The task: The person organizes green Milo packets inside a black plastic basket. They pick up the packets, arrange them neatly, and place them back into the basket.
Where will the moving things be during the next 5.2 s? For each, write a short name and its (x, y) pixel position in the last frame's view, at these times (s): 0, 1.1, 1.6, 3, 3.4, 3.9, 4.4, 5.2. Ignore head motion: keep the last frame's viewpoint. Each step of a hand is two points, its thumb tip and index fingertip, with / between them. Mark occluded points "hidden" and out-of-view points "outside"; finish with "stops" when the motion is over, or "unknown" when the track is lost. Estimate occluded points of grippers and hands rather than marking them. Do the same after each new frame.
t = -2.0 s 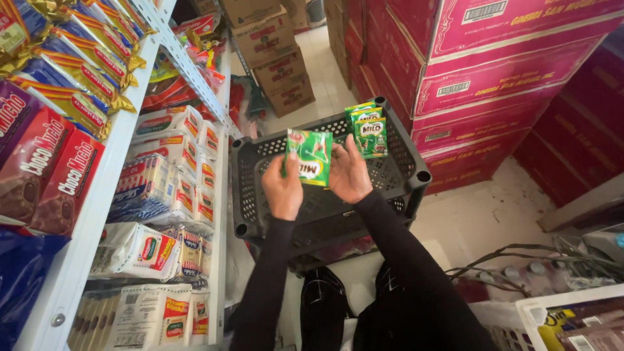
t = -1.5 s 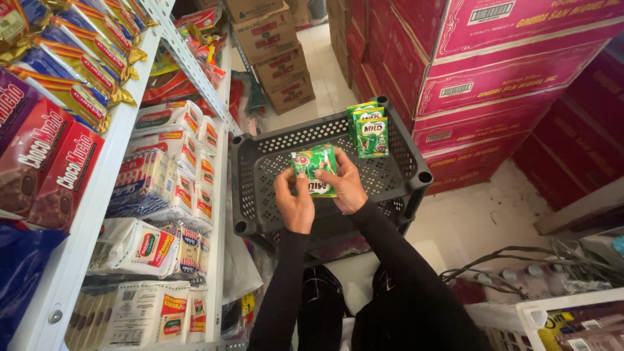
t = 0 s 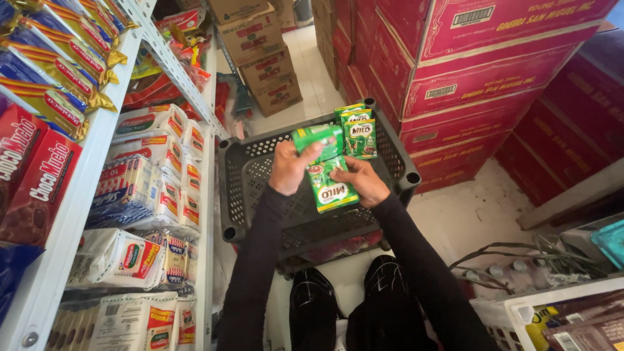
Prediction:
folded strip of green Milo packets: (327, 168) (325, 160) (326, 147) (318, 126) (309, 128) (318, 164) (320, 166) (329, 174)
left hand: (319, 148)/(326, 140) (338, 191)/(331, 171) (326, 195)/(323, 171) (312, 104)/(306, 92) (296, 94)/(298, 88) (298, 163)/(302, 156) (308, 180)/(295, 150) (321, 187)/(317, 161)
right hand: (332, 174)/(326, 162) (342, 144)/(340, 125) (341, 132)/(337, 110) (332, 100)/(325, 98) (363, 145)/(348, 172) (340, 151)/(320, 145) (340, 146)/(321, 140) (330, 169)/(327, 139)

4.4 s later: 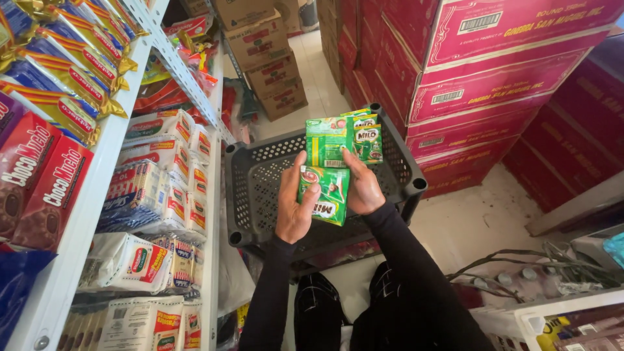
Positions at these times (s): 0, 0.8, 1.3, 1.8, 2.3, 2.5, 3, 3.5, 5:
folded strip of green Milo packets: (327, 171) (335, 178) (325, 189) (330, 196) (324, 177) (329, 188) (335, 183) (342, 196) (339, 181)
left hand: (314, 184)/(301, 155) (327, 191)/(323, 165) (322, 188)/(315, 160) (310, 178)/(308, 158) (319, 188)/(305, 153) (318, 195)/(312, 145) (319, 181)/(315, 169) (332, 175)/(329, 180) (328, 175)/(326, 164)
right hand: (346, 151)/(328, 144) (336, 173)/(333, 144) (341, 189)/(346, 182) (359, 210)/(352, 215) (351, 190)/(366, 155) (349, 181)/(342, 162) (345, 190)/(346, 152) (342, 177)/(351, 155) (367, 172)/(348, 162)

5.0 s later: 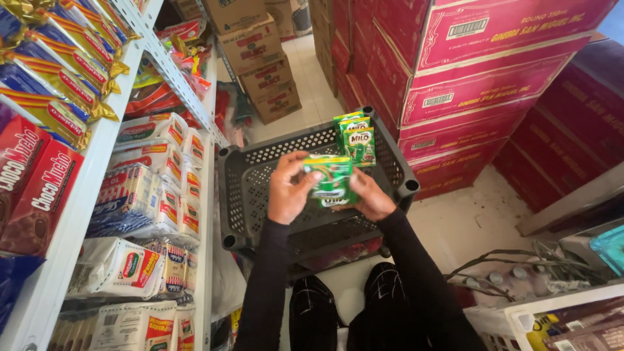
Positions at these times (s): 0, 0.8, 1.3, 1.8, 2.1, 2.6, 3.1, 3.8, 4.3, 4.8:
folded strip of green Milo packets: (331, 181) (316, 187) (321, 186) (324, 184) (325, 177) (338, 207) (327, 201) (317, 165) (309, 151) (307, 146)
left hand: (320, 176)/(318, 165) (300, 161)/(291, 148) (305, 165)/(299, 150) (309, 165)/(305, 151) (313, 161)/(310, 148) (318, 189)/(332, 180) (316, 191)/(314, 176) (299, 169)/(294, 155) (294, 162)/(291, 150) (292, 158)/(291, 145)
right hand: (358, 172)/(340, 162) (330, 215)/(321, 186) (330, 199)/(323, 190) (345, 212)/(330, 183) (355, 180)/(328, 173) (358, 174)/(327, 181) (335, 190)/(325, 179) (338, 174)/(340, 156) (330, 147)/(327, 131) (334, 140)/(327, 129)

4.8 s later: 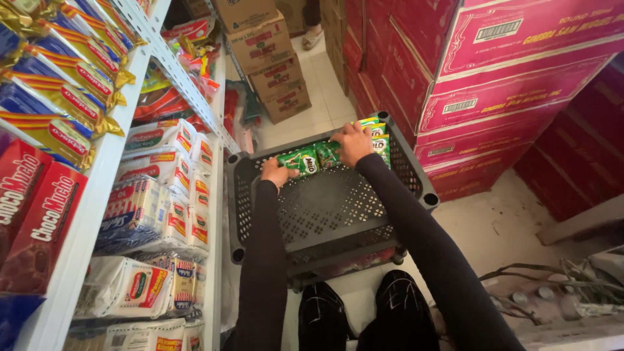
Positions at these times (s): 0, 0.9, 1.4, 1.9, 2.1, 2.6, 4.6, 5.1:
folded strip of green Milo packets: (312, 159) (316, 155) (328, 153) stops
long strip of green Milo packets: hidden hidden hidden hidden outside outside outside (411, 175)
left hand: (297, 172)/(295, 157) (300, 167)/(287, 160) (299, 189)/(281, 180) (337, 216)/(328, 207) (362, 232)/(361, 219) outside outside (360, 162)/(371, 152)
right hand: (339, 154)/(332, 142) (348, 147)/(347, 132) (369, 181)/(367, 171) outside/(403, 328) outside outside outside unknown

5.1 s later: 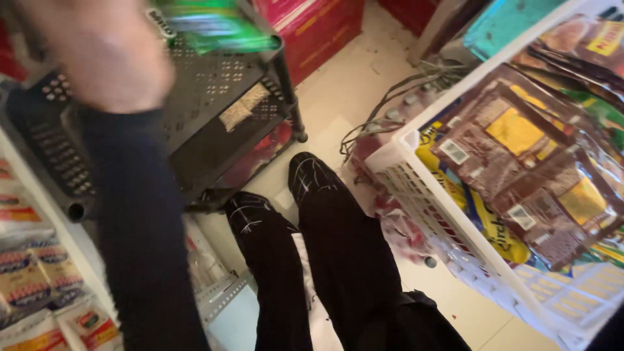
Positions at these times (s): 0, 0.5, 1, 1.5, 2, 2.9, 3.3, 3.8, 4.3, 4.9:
long strip of green Milo packets: (215, 24) (148, 74) (197, 88) (197, 88) (197, 88) (197, 88) (197, 88) (197, 88) (197, 88) (204, 101)
stack of green Milo packets: (204, 50) (204, 50) (204, 50) (204, 50) (204, 50) (204, 6) outside (200, 10) (196, 12) (185, 1)
left hand: (131, 24)/(132, 2) (103, 119)/(81, 99) (182, 43)/(182, 45) (214, 51)/(211, 57) (208, 39)/(212, 45) (209, 41)/(214, 45) (209, 43)/(214, 44) (212, 51)/(219, 54) (210, 51)/(218, 56) (199, 69)/(191, 77)

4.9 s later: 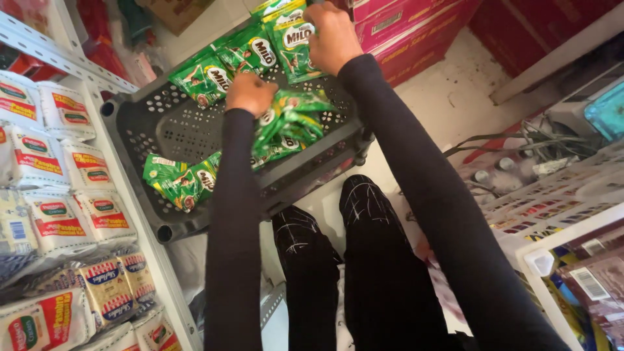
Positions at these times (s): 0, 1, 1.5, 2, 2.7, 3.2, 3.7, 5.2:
long strip of green Milo packets: (278, 129) (263, 144) (260, 141) (258, 114) (256, 139) (258, 112) (187, 148) (238, 48)
stack of green Milo packets: (295, 41) (289, 50) (267, 90) stops
left hand: (274, 85)/(262, 90) (251, 107)/(247, 103) (255, 148)/(241, 125) (249, 173)/(248, 150) (197, 142)/(197, 143) (228, 164)/(220, 144) (75, 170)/(76, 159) (245, 120)/(209, 83)
right hand: (312, 33)/(307, 17) (309, 86)/(313, 66) (278, 120)/(297, 103) (272, 75)/(270, 59) (283, 111)/(274, 99) (290, 75)/(284, 62) (266, 95)/(258, 82) outside

